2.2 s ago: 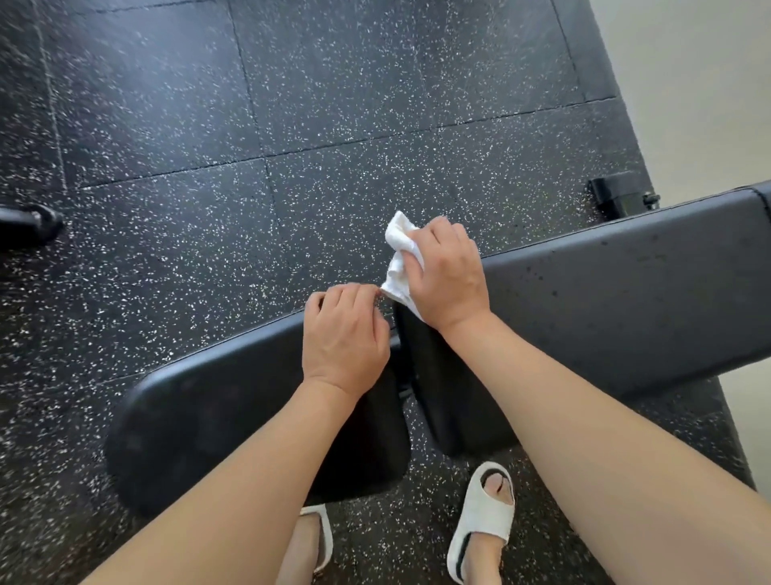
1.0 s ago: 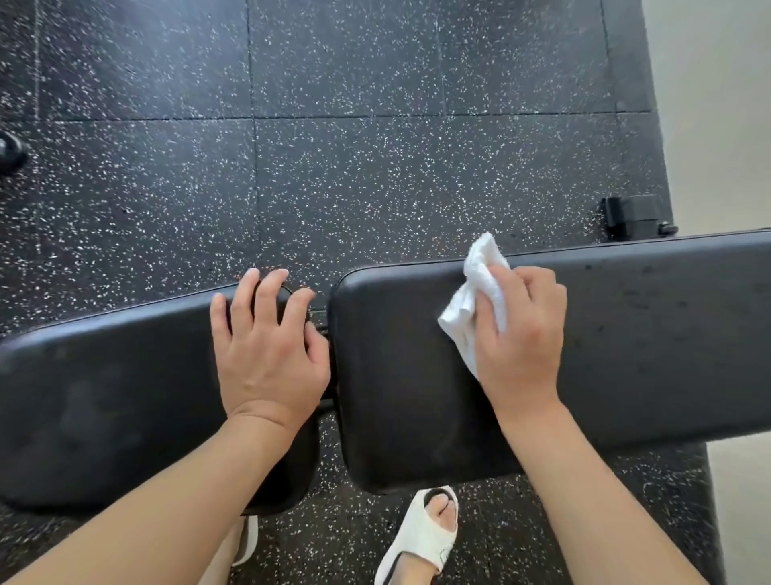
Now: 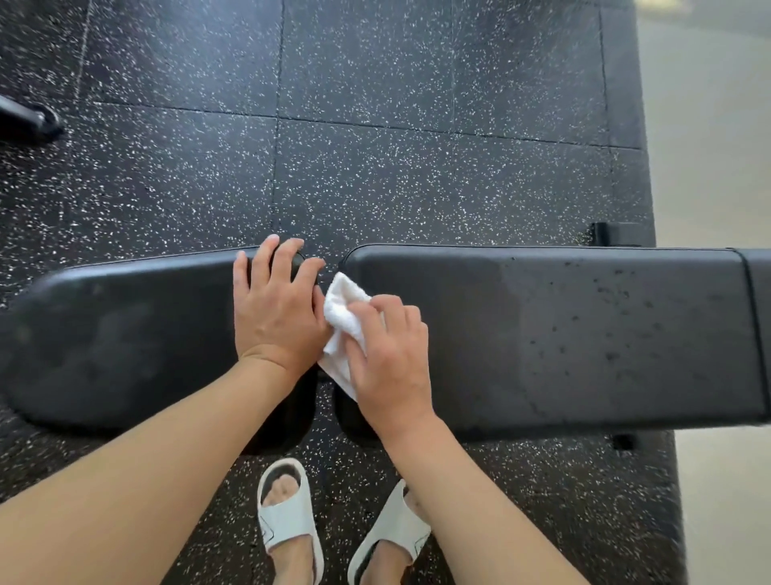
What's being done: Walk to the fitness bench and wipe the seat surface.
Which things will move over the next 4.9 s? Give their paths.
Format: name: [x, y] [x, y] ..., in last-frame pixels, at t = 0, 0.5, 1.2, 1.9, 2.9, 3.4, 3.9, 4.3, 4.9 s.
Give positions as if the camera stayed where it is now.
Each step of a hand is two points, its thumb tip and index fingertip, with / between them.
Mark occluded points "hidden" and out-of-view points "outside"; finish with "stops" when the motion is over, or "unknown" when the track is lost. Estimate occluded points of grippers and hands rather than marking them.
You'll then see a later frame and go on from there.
white cleaning cloth: [341, 328] [349, 369] [451, 419] [419, 253] [513, 255] [492, 269] [475, 336] [453, 257] [490, 235]
left hand: [312, 285]/[311, 265] [311, 287]/[312, 266] [395, 312]/[392, 276] [401, 324]/[389, 283] stops
right hand: [350, 330]/[354, 309] [359, 370]/[365, 352] [465, 425]/[459, 402] [435, 241]/[439, 234] [522, 250]/[532, 228] [508, 265]/[508, 249] [487, 334]/[485, 316] [465, 262]/[474, 246] [501, 237]/[510, 234]

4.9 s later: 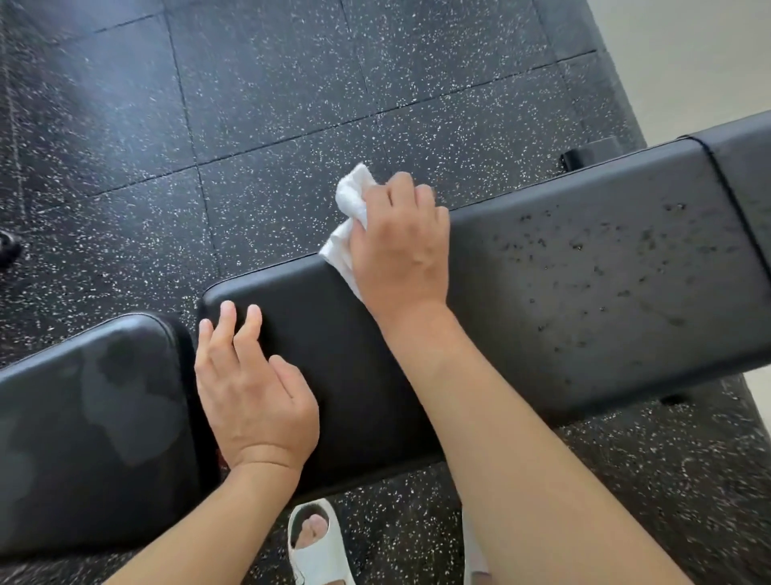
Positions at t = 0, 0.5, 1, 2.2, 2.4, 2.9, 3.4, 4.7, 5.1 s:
white cleaning cloth: [349, 227] [445, 262] [417, 245] [430, 421] [473, 334] [378, 382] [472, 206] [440, 242] [615, 271]
left hand: [270, 360]/[242, 314] [271, 362]/[243, 316] [272, 359]/[245, 314] [269, 361]/[245, 315] [271, 361]/[245, 315] [268, 361]/[246, 315] [400, 303]/[398, 254] [403, 301]/[390, 264] [403, 305]/[393, 260]
right hand: [365, 224]/[373, 217] [459, 254]/[467, 238] [427, 223]/[429, 212] [445, 410]/[440, 392] [493, 315]/[482, 300] [401, 370]/[398, 352] [493, 191]/[498, 185] [451, 248]/[466, 241] [635, 267]/[648, 246]

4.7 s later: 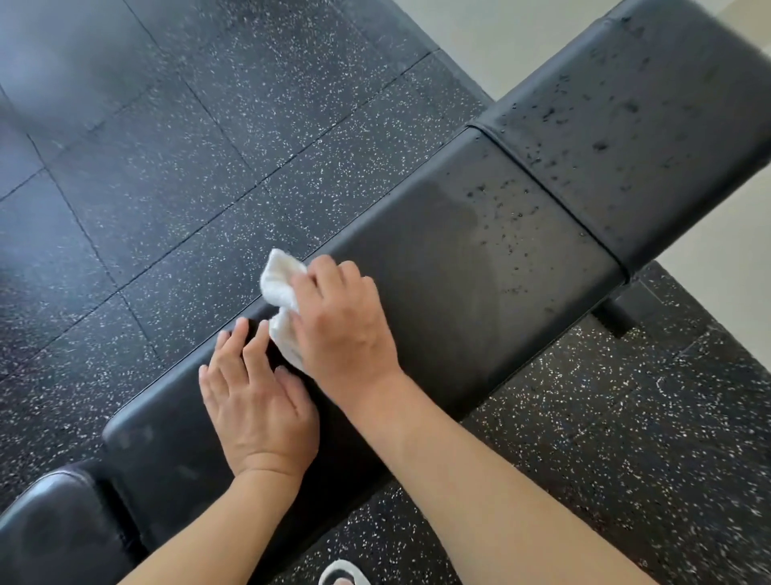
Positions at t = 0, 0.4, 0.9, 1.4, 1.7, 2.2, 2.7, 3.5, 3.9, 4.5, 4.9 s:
white cleaning cloth: [283, 304] [447, 265] [401, 309] [288, 350] [469, 304] [329, 229] [262, 268] [302, 290] [377, 316] [485, 286] [433, 171]
left hand: [277, 366]/[259, 336] [275, 371]/[258, 332] [275, 373]/[256, 333] [281, 368]/[257, 333] [277, 372]/[259, 332] [276, 369]/[258, 331] [279, 372]/[263, 331] [281, 373]/[265, 330] [280, 356]/[267, 317] [389, 269]/[377, 237] [390, 268]/[378, 236]
right hand: [296, 304]/[308, 293] [459, 257]/[463, 234] [414, 293]/[409, 276] [292, 358]/[308, 335] [482, 287]/[473, 260] [340, 214]/[337, 201] [276, 260]/[288, 258] [300, 278]/[308, 262] [390, 344]/[383, 303] [474, 266]/[481, 245] [422, 133]/[433, 116]

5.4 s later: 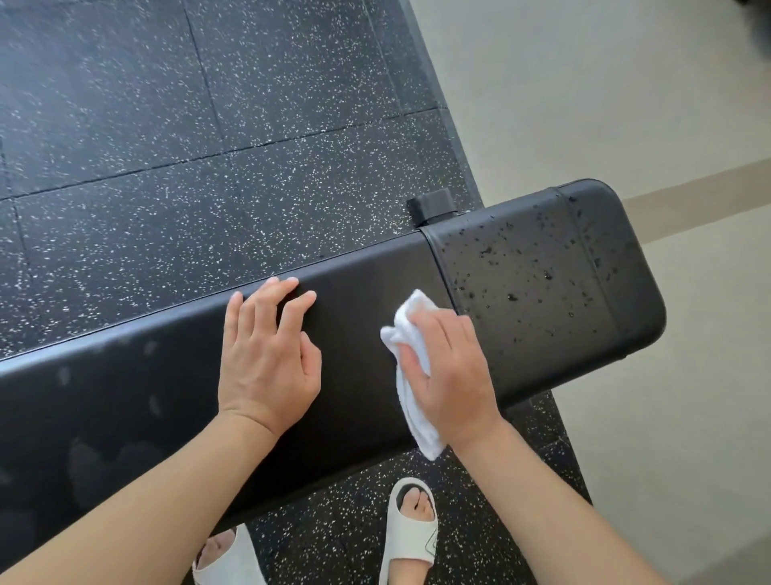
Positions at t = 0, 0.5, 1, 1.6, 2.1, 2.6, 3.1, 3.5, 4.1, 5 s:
white cleaning cloth: [410, 368] [393, 392] [369, 263] [377, 316] [178, 333] outside [304, 294] [350, 274] [360, 269] [152, 338]
left hand: [299, 333]/[301, 296] [299, 335]/[301, 296] [299, 335]/[298, 297] [301, 338]/[305, 301] [68, 379]/[79, 339] outside [195, 332]/[200, 302] [271, 301]/[264, 281] [269, 302]/[258, 285] [58, 377]/[58, 344]
right hand: [406, 333]/[413, 315] [390, 369]/[394, 345] [371, 235]/[383, 227] [371, 285]/[380, 264] [171, 287]/[192, 288] outside [293, 256]/[308, 257] [340, 234]/[357, 245] [345, 228]/[364, 246] [143, 287]/[163, 305]

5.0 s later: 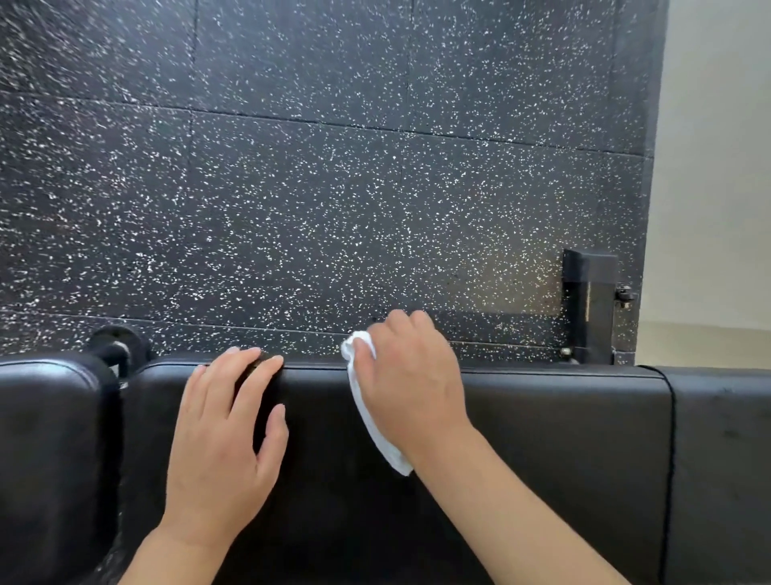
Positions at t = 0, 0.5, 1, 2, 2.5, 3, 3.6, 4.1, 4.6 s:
white cleaning cloth: [366, 398] [363, 399] [119, 397] [120, 517] [97, 567] [150, 566] [228, 530] [460, 480] outside
left hand: [276, 405]/[273, 360] [204, 444]/[202, 391] [170, 503]/[167, 447] [178, 582]/[148, 549] outside/[121, 572] outside/[115, 560] [210, 561]/[208, 536] [286, 540]/[303, 520] [541, 546]/[577, 508]
right hand: [369, 337]/[379, 360] [357, 339]/[369, 352] [104, 351]/[142, 362] [99, 516]/[116, 505] [95, 558]/[91, 550] [132, 540]/[151, 504] [230, 519]/[231, 474] [475, 465]/[490, 448] [609, 573]/outside

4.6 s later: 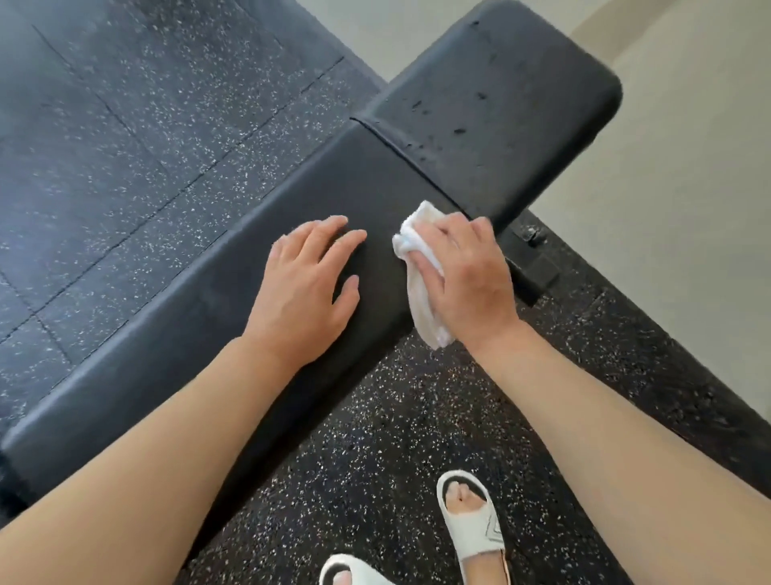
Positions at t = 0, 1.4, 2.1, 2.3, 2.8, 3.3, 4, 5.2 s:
white cleaning cloth: [420, 268] [448, 267] [447, 271] [373, 354] [447, 271] [296, 432] [183, 548] [286, 380]
left hand: [352, 275]/[355, 232] [367, 267]/[381, 225] [367, 269]/[383, 226] [365, 268]/[379, 225] [367, 268]/[380, 225] [344, 304]/[370, 261] [238, 400]/[269, 357] [237, 399]/[267, 354]
right hand: [416, 247]/[419, 224] [486, 247]/[500, 243] [483, 252]/[496, 246] [399, 339]/[417, 329] [481, 250]/[492, 245] [324, 413]/[346, 400] [207, 533]/[244, 508] [300, 372]/[305, 352]

